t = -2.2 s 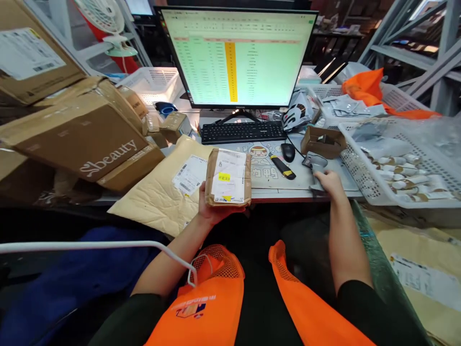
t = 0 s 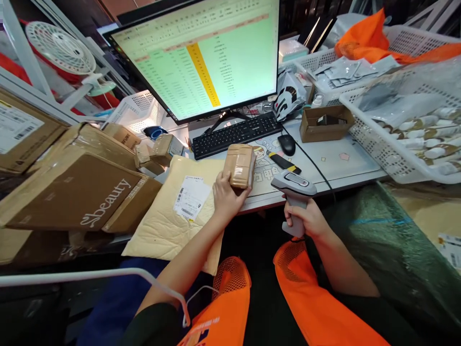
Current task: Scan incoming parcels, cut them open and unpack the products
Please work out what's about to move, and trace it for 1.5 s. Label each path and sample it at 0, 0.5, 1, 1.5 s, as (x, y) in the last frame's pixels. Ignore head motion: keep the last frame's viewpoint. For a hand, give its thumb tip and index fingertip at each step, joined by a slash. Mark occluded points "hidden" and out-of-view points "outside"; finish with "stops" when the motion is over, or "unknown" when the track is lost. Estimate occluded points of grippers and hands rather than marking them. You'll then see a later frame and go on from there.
small taped cardboard box: (239, 166) (243, 165) (234, 182) (235, 181)
grey barcode scanner: (294, 197) (313, 197) (287, 205) (285, 208)
left hand: (249, 191)/(230, 175) (251, 164)/(241, 139) (232, 186)/(208, 164) (235, 188)/(212, 164)
right hand: (285, 208)/(283, 201) (298, 209)/(300, 214) (275, 219)/(280, 226) (275, 222)/(276, 224)

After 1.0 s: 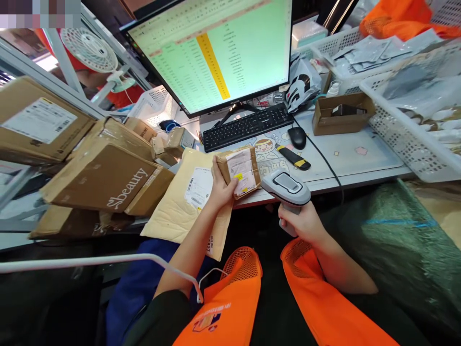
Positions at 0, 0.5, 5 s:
grey barcode scanner: (287, 196) (287, 199) (293, 223)
left hand: (238, 177)/(215, 154) (240, 179)/(219, 155) (224, 177)/(223, 165)
right hand: (277, 211)/(283, 218) (277, 213)/(279, 215) (282, 239)/(292, 244)

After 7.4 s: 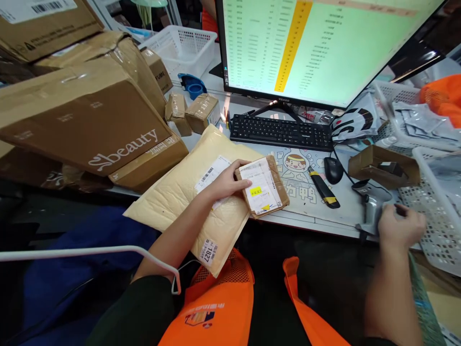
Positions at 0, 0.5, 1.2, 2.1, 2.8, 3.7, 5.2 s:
small taped cardboard box: (262, 186) (260, 189) (263, 194) (307, 196) (311, 190) (304, 188) (297, 198)
black and yellow utility knife: (323, 188) (323, 188) (318, 183) (342, 206) (320, 232) (349, 234) (328, 223)
left hand: (252, 185)/(250, 166) (249, 184)/(247, 167) (256, 193)/(253, 162) (303, 227)/(316, 197) (305, 216)/(322, 194) (292, 201)/(299, 173) (304, 191)/(296, 177)
right hand: (389, 205)/(388, 202) (300, 142)/(306, 139) (314, 173)/(322, 169) (344, 220)/(341, 201) (327, 245)/(330, 227) (353, 245)/(359, 232) (336, 238)/(338, 221)

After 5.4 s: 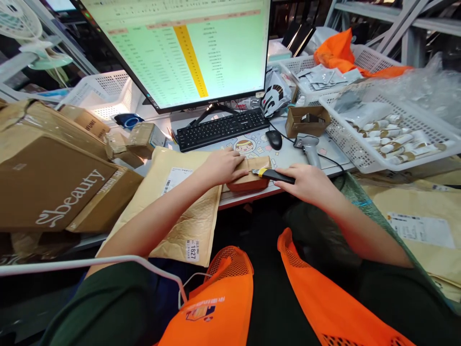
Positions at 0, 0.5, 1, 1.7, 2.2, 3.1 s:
black and yellow utility knife: (274, 175) (273, 169) (262, 178) (280, 158) (292, 164) (292, 164)
left hand: (249, 172)/(243, 163) (244, 161)/(250, 149) (249, 183)/(240, 147) (247, 157)/(253, 149) (237, 152)/(242, 149) (233, 180)/(237, 176)
right hand: (276, 181)/(274, 169) (273, 177)/(273, 164) (262, 187)/(259, 174) (267, 161)/(268, 146) (268, 181)/(266, 176) (269, 178)/(266, 164)

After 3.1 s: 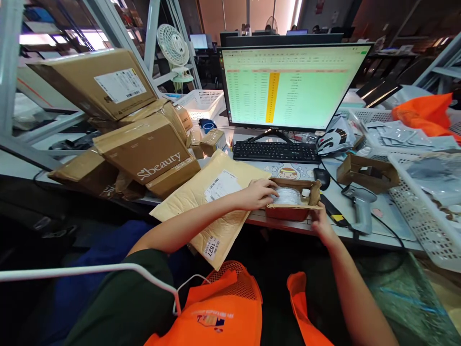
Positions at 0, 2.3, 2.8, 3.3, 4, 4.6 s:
small taped cardboard box: (291, 200) outside hidden hidden hidden hidden
clear bubble wrap bag: (287, 197) (310, 203) (314, 208) (319, 214) (301, 192) (319, 191)
left hand: (272, 200)/(277, 199) (304, 207)/(315, 201) unknown
right hand: (307, 214)/(307, 199) outside unknown

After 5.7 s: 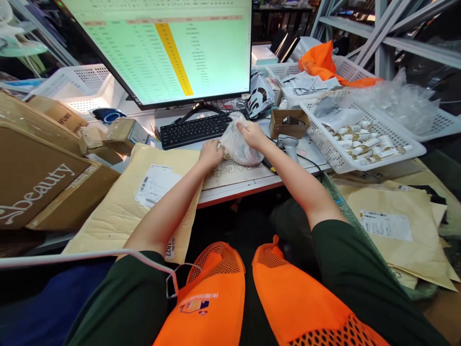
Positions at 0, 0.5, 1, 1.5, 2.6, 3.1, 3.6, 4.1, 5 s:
grey barcode scanner: (288, 146) (288, 146) (288, 146) (295, 149) (266, 219) (309, 198) (323, 195) (337, 192) (306, 193)
clear bubble wrap bag: (241, 141) (327, 196) (389, 235) stops
small white-capped bottle: (222, 151) (206, 135) (213, 154) (219, 194) (211, 212) (245, 164) (263, 157) (300, 131) hidden
round white and teal tin: hidden (255, 166) (255, 166) (255, 166) (255, 166) (255, 166) (255, 166) (255, 166) (244, 162)
left hand: (225, 148)/(224, 146) (214, 136)/(211, 140) (209, 139)/(206, 148) (210, 188)/(221, 190) (220, 222)/(233, 189) (256, 174)/(260, 156) (272, 166)/(283, 150) (316, 142)/(313, 136) (243, 150)/(251, 156)

